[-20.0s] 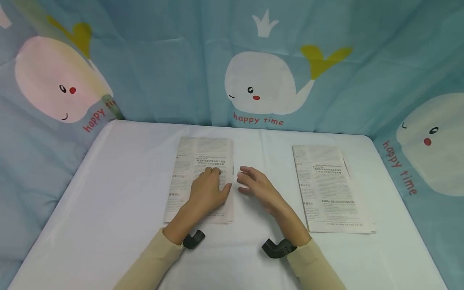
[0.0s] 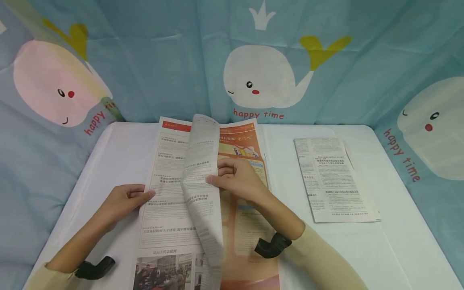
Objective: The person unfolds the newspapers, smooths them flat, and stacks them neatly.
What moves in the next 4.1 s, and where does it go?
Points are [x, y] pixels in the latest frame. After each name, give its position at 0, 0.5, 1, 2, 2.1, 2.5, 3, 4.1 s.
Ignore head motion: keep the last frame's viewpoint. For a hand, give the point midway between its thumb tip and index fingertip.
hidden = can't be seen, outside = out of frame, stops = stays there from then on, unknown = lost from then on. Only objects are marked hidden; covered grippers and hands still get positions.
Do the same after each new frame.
newspaper with red masthead and orange page: [207, 197] [198, 197] [219, 197] [197, 196] stops
left hand: [148, 194] [131, 195] [96, 192] [61, 196] [60, 197] [61, 196] [65, 197] [63, 192]
right hand: [202, 176] [241, 166] [295, 156] [306, 174] [306, 175] [310, 177] [315, 177] [316, 177]

